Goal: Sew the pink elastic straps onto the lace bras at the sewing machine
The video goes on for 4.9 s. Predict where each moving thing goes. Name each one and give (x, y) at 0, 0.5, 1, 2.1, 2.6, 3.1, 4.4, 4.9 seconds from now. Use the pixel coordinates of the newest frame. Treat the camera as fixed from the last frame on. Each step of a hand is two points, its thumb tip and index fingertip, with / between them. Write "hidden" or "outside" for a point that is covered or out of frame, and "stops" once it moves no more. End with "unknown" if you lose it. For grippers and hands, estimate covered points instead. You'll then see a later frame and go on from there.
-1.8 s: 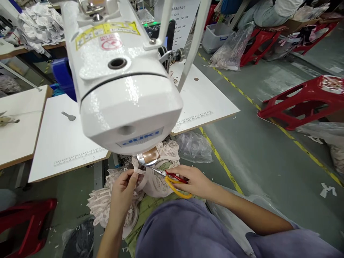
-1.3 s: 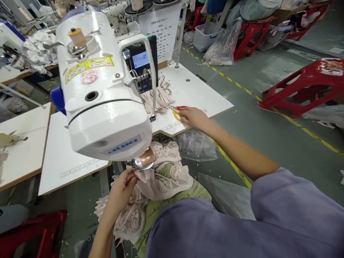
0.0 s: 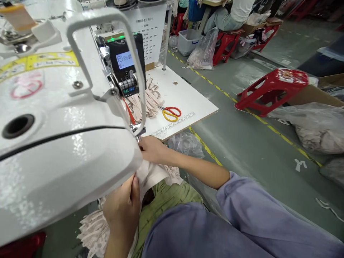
pale pink lace bra: (153, 174) (154, 175) (152, 174) (153, 171) (155, 177) (159, 209) hidden hidden
pale pink lace bra: hidden hidden hidden hidden hidden hidden (167, 183) (176, 197)
left hand: (134, 181)/(134, 172) (134, 182)/(134, 172) (134, 183)/(133, 173) (145, 184)/(146, 178) (134, 189)/(135, 181) (150, 204)/(153, 201) unknown
right hand: (132, 151)/(137, 150) (133, 150)/(137, 150) (132, 151)/(133, 150) (135, 148)/(137, 148) (140, 152)/(141, 154) unknown

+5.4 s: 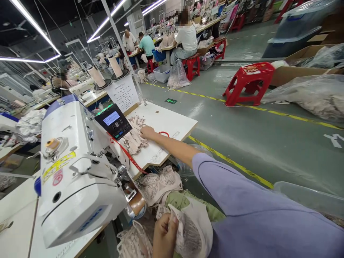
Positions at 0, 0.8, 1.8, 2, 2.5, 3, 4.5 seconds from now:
pale pink lace bra: (191, 228) (168, 242) (169, 232) (162, 226) (157, 233) (155, 229) (155, 217)
pink elastic strap: hidden (155, 218) (152, 218) (146, 200) (149, 196) (150, 195) (138, 203)
left hand: (174, 216)/(177, 230) (156, 227)/(156, 230) (155, 228)/(155, 219) (154, 231)/(147, 217) (139, 219)/(140, 209) (139, 218)/(141, 206) (137, 219)/(137, 210)
right hand: (136, 133)/(138, 130) (157, 232)/(153, 231) (146, 223)/(146, 224) (142, 204)/(143, 209) (131, 186)/(135, 184) (131, 187)/(135, 184) (129, 187)/(127, 185)

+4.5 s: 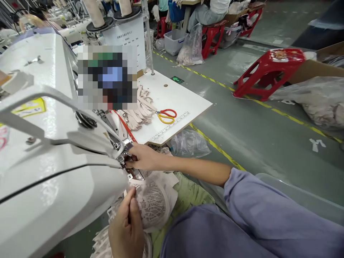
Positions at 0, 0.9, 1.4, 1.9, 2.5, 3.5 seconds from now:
pale pink lace bra: (155, 199) (154, 199) (159, 190) (158, 188) (155, 191) (150, 192)
pink elastic strap: (137, 183) (132, 180) (139, 177) (138, 175) hidden hidden
left hand: (134, 200)/(134, 189) (136, 205)/(133, 191) (151, 193)/(138, 181) (149, 194)/(137, 179) (140, 196)/(120, 187) (122, 196)/(120, 190)
right hand: (126, 165)/(124, 162) (129, 164)/(129, 161) (129, 162)/(130, 161) (131, 161)/(127, 159) (128, 161)/(128, 158) (138, 177)/(139, 167)

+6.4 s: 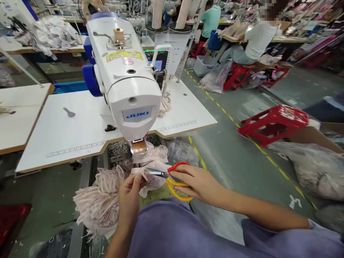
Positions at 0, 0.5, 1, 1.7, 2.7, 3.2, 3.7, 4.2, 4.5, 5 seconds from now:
red and yellow scissors: (172, 178) (166, 176) (166, 177) (168, 175) (170, 121) stops
pale pink lace bra: (153, 179) (150, 177) (151, 177) (151, 177) (145, 192) (153, 167) (155, 176) (148, 170) (138, 174) (142, 171)
pink elastic strap: (138, 171) (135, 170) (136, 169) (137, 169) (92, 178) (104, 171) (147, 173) (157, 159) (149, 165) (154, 180)
left hand: (140, 174)/(145, 177) (140, 175)/(145, 180) (141, 173)/(145, 181) (138, 172)/(142, 181) (49, 165)/(44, 173) (77, 162)/(78, 165) (149, 175)/(148, 179) (163, 186)/(164, 179) (147, 170)/(152, 168) (151, 178)/(149, 189)
right hand: (177, 188)/(169, 175) (172, 183)/(164, 174) (172, 183)/(163, 176) (175, 182)/(168, 172) (160, 184)/(164, 187) (167, 156)/(167, 153) (146, 173)/(145, 174) (160, 161)/(160, 163) (153, 172)/(153, 173) (154, 183)/(153, 180)

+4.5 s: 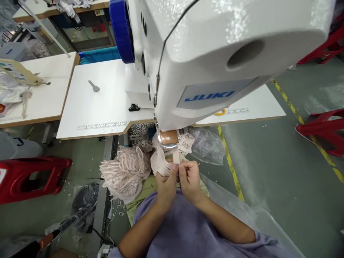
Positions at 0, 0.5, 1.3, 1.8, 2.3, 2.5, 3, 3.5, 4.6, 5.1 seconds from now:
pale pink lace bra: (163, 163) (168, 162) (162, 157) (162, 158) (164, 156) (162, 155) (168, 157) (168, 153) (168, 153) (152, 139)
pink elastic strap: (176, 157) (183, 175) (176, 155) (178, 159) (180, 157) (181, 149) (183, 155) (186, 156) (195, 175) (176, 132)
left hand: (175, 163)/(179, 159) (180, 175)/(176, 184) (172, 158)/(167, 149) (176, 164)/(171, 159) (178, 161)/(174, 154) (175, 159)/(172, 152) (184, 164)/(181, 155) (180, 160)/(176, 162) (133, 171)/(138, 139) (170, 151)/(168, 141)
right hand: (182, 166)/(180, 166) (181, 179)/(181, 174) (177, 157)/(173, 156) (179, 164)/(178, 163) (178, 162)/(177, 162) (183, 158)/(177, 157) (187, 163)/(186, 160) (183, 162)/(179, 160) (187, 149)/(178, 146) (178, 135)/(181, 136)

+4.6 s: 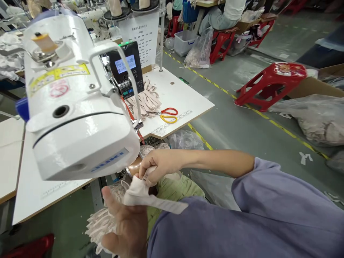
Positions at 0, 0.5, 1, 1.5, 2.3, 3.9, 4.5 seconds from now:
pale pink lace bra: (135, 192) (121, 182) (124, 180) (125, 179) (122, 182) (127, 185) (124, 183)
pink elastic strap: (164, 204) (141, 163) (148, 160) (146, 161) (142, 161) (149, 174) (148, 171)
left hand: (102, 237)/(107, 189) (143, 184)/(139, 173) (141, 181)/(138, 167) (142, 178)/(138, 165) (140, 185)/(138, 168) (144, 177)/(132, 163) (142, 178)/(131, 163)
right hand: (146, 184)/(141, 182) (141, 168)/(144, 167) (144, 160)/(141, 163) (144, 159)/(141, 162) (150, 162)/(142, 165) (129, 148)/(126, 142) (130, 146)/(124, 138)

